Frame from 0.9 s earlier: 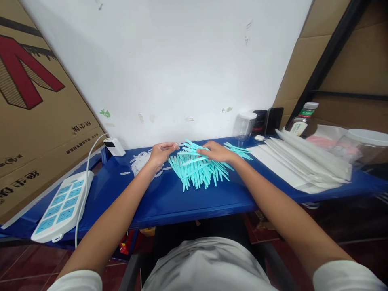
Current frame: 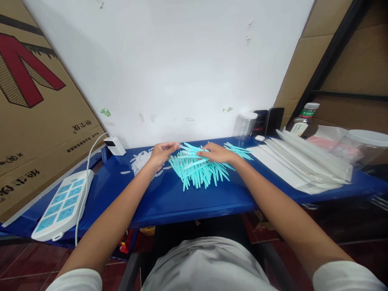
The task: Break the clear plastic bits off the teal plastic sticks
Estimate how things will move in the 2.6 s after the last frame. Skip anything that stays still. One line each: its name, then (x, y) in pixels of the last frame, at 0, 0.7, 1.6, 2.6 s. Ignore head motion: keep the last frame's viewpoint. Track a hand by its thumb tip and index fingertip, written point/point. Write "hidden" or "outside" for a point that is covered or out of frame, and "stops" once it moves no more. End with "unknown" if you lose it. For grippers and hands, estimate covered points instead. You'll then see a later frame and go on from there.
left hand: (180, 145)/(180, 145) (185, 150)/(186, 152) (170, 147)/(172, 149) (168, 171)/(163, 171)

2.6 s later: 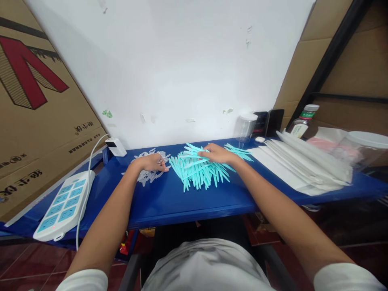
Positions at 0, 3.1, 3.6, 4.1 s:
left hand: (169, 172)/(163, 172) (186, 148)/(184, 154) (187, 150)/(184, 156) (186, 147)/(185, 153)

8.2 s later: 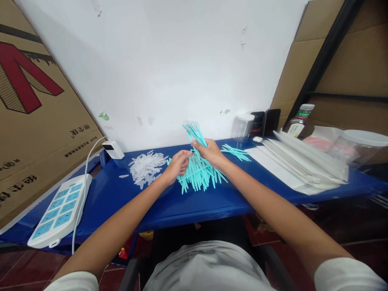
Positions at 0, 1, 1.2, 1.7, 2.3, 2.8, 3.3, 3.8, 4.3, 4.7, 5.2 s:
bunch of teal plastic sticks: (196, 135) (194, 146) (194, 145) (194, 144) (195, 144) (196, 144) (196, 143) (197, 141) (198, 142) (197, 144) (195, 146)
right hand: (192, 141)/(195, 147) (191, 152)/(194, 156) (192, 152)/(197, 155) (193, 151)/(200, 155) (193, 151)/(201, 155) (193, 150)/(203, 153) (194, 148)/(203, 152) (195, 147)/(203, 150) (199, 147)/(200, 150) (199, 150)/(200, 151) (196, 153)/(203, 154)

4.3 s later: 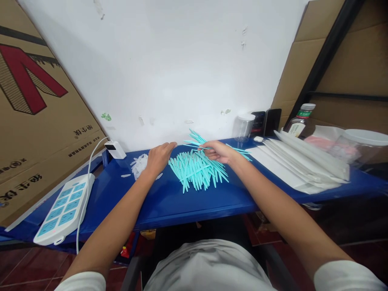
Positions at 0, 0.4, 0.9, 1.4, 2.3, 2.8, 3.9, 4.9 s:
bunch of teal plastic sticks: (199, 141) (198, 143) (196, 146) (195, 145) (229, 149) (228, 148) hidden hidden
left hand: (174, 148)/(176, 145) (171, 151)/(178, 147) (182, 154)/(182, 153) (181, 148)/(181, 147) (182, 149)/(177, 160) (183, 150)/(177, 161) (184, 152)/(176, 161) (186, 154)/(179, 164)
right hand: (200, 147)/(200, 149) (200, 149)/(201, 150) (197, 153)/(203, 153) (197, 148)/(199, 157) (229, 157)/(239, 149) (226, 154)/(236, 149) (229, 150)/(237, 145) (238, 157)/(238, 152)

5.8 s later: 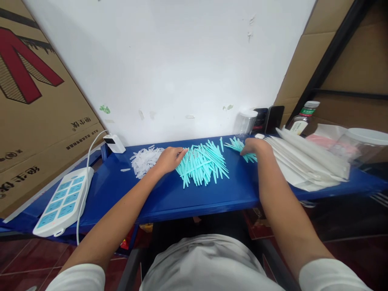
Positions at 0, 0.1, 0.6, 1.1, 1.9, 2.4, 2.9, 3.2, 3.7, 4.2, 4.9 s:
left hand: (187, 150)/(179, 160) (187, 151)/(179, 160) (188, 151)/(180, 160) (188, 151)/(180, 161) (188, 152)/(180, 161) (188, 151)/(179, 160) (182, 139)/(183, 154) (181, 140)/(180, 148) (195, 175)/(181, 174) (194, 169)/(180, 170) (188, 157)/(177, 164)
right hand: (240, 155)/(244, 148) (235, 152)/(241, 143) (224, 148)/(228, 147) (226, 147)/(231, 144) (231, 151)/(245, 148) (242, 152)/(250, 146) (232, 141)/(233, 139) (202, 167)/(199, 158) (199, 156)/(214, 157) (211, 155)/(222, 155) (214, 151)/(218, 150)

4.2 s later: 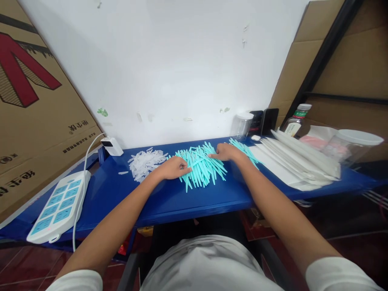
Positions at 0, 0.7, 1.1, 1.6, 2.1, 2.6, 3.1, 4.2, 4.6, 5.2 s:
bunch of teal plastic sticks: hidden (210, 148) (210, 139) (216, 126) (230, 123) (226, 131) (221, 137) (202, 142) stops
left hand: (192, 171)/(178, 172) (186, 158)/(175, 166) (183, 149)/(175, 158) (189, 152)/(186, 158) (188, 152)/(186, 160) (187, 154)/(185, 161) (178, 153)/(182, 149) (185, 150)/(184, 153) (183, 150)/(184, 149) (184, 150)/(183, 156)
right hand: (208, 157)/(219, 157) (212, 153)/(216, 152) (210, 144)/(212, 146) (211, 129)/(215, 135) (221, 128)/(226, 130) (218, 135)/(222, 139) (216, 136)/(219, 141) (199, 147)/(205, 151) stops

